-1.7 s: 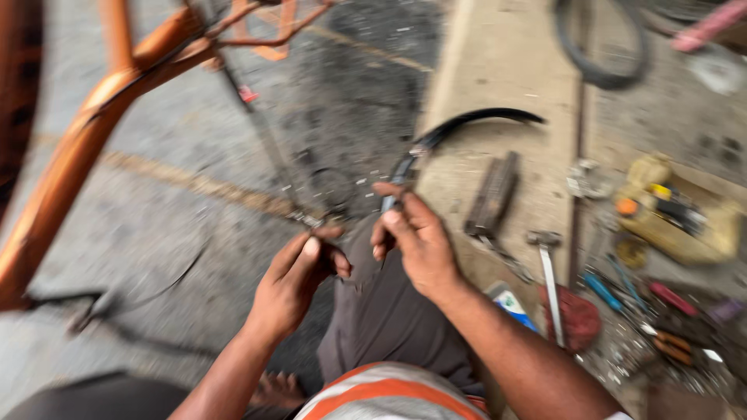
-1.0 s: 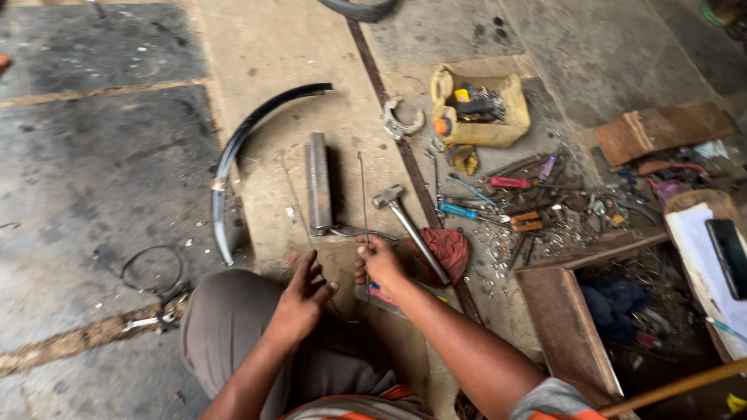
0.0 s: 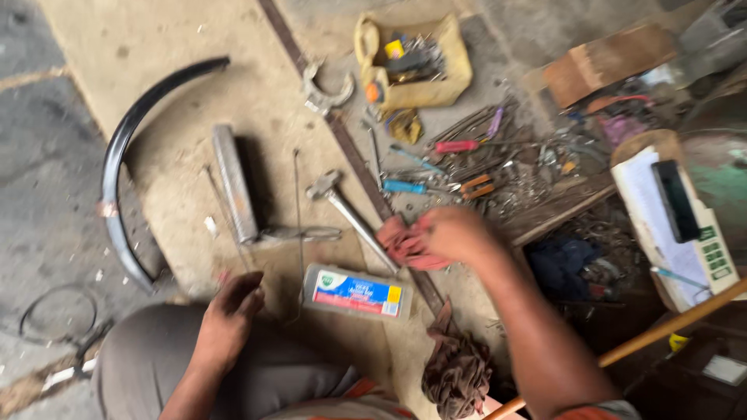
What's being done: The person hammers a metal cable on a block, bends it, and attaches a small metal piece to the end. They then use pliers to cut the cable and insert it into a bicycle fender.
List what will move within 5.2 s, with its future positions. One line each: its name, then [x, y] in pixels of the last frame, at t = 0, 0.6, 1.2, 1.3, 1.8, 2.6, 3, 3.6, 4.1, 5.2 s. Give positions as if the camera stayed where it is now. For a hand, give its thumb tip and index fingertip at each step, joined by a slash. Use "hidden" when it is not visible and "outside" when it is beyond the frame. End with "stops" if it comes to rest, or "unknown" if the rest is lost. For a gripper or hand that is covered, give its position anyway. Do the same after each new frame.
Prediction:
red rag: [411, 243] [441, 222] stops
clear plastic box of screws: [356, 293] [347, 278] [346, 270] [346, 271] [345, 272] [346, 263] stops
blue-handled screwdriver: [406, 187] [406, 187] [406, 187] [406, 187] [406, 187] [393, 177] [404, 182] [419, 189] stops
left hand: [258, 297]/[259, 279] [289, 320]/[285, 297] [299, 330]/[296, 294] [300, 331]/[296, 296] [298, 325]/[293, 296] [230, 344]/[235, 321] [125, 402]/[124, 389] [131, 398]/[131, 384] [125, 404]/[121, 391] [239, 370]/[246, 365]
right hand: [422, 237]/[423, 232] [351, 308]/[335, 259] [334, 287]/[327, 255] [334, 289]/[327, 255] [358, 252]/[350, 230] [379, 186]/[387, 172] [388, 171]/[395, 153] [384, 160]/[383, 153] [392, 150]/[394, 147] [320, 279]/[309, 276]

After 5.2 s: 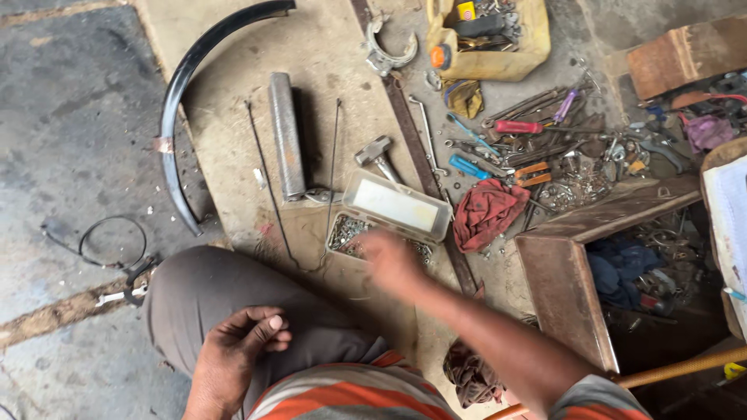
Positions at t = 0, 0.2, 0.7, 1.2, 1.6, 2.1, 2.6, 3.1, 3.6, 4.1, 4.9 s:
black bicycle fender: [179, 82] [179, 82] [179, 82] [179, 82] [179, 82] [194, 93] [196, 102] [140, 263] [165, 417] outside [160, 406]
small metal bolt: hidden hidden hidden [256, 323] [231, 344] [309, 264] [309, 215] [272, 184] [202, 304] [185, 354] [190, 349]
left hand: [276, 322]/[282, 318] [270, 321]/[274, 325] [264, 329]/[268, 319] [243, 326]/[253, 326] [218, 335]/[244, 333] [166, 212]/[136, 194] [160, 183]/[139, 165] outside outside outside outside
right hand: [362, 250]/[352, 245] [373, 238]/[365, 232] [344, 244]/[346, 242] [260, 319]/[258, 315] [239, 346]/[232, 336] [313, 269]/[309, 257] [313, 221]/[310, 201] [274, 189]/[276, 176] [206, 305]/[200, 291] [196, 353]/[188, 347] [218, 370]/[180, 344]

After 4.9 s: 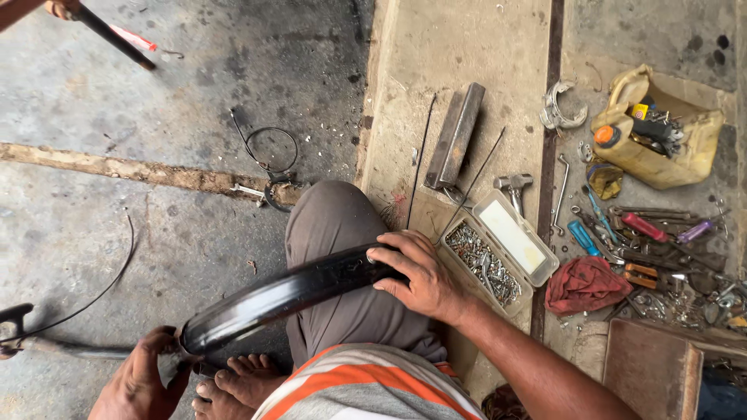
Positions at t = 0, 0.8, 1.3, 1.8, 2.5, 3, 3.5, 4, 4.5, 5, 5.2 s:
U-shaped metal wire stay: [465, 198] [465, 198] [465, 198] [467, 183] [441, 7] [157, 227] [129, 223] [138, 224] [141, 212] [159, 201] [179, 179]
black bicycle fender: [251, 309] [293, 335] [222, 325] [72, 366] outside [160, 385] [186, 363] [200, 358] [212, 349] [229, 342] [227, 346]
left hand: [190, 366]/[166, 335] [269, 344]/[252, 280] [216, 318]/[178, 261] unknown
right hand: [378, 289]/[372, 250] [329, 329]/[306, 284] [419, 206]/[404, 176] [425, 227]/[425, 218] [453, 14]/outside [133, 232]/[144, 230] [72, 199]/[101, 191] [86, 196]/[115, 189] [97, 182]/[122, 186] [106, 175]/[127, 158] [137, 167]/[156, 157]

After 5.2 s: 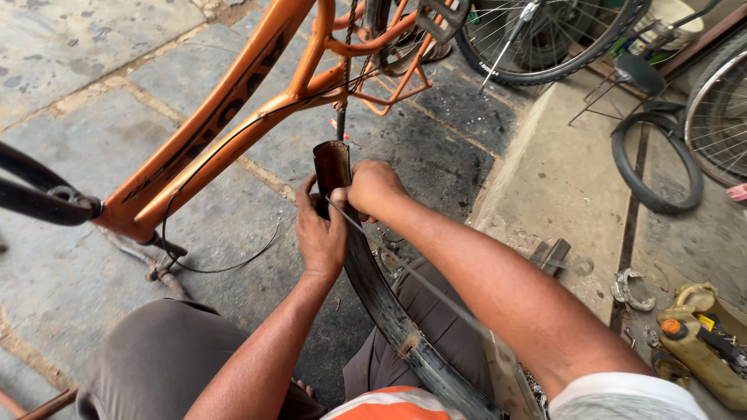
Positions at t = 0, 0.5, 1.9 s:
U-shaped metal wire stay: [348, 216] [342, 196] [400, 269]
black bicycle fender: [385, 309] [383, 303] [449, 369]
left hand: [341, 192]/[319, 182] [316, 190]/[308, 175] [383, 271]/[374, 260]
right hand: [347, 196]/[358, 195] [333, 186]/[339, 180] [409, 267]/[416, 266]

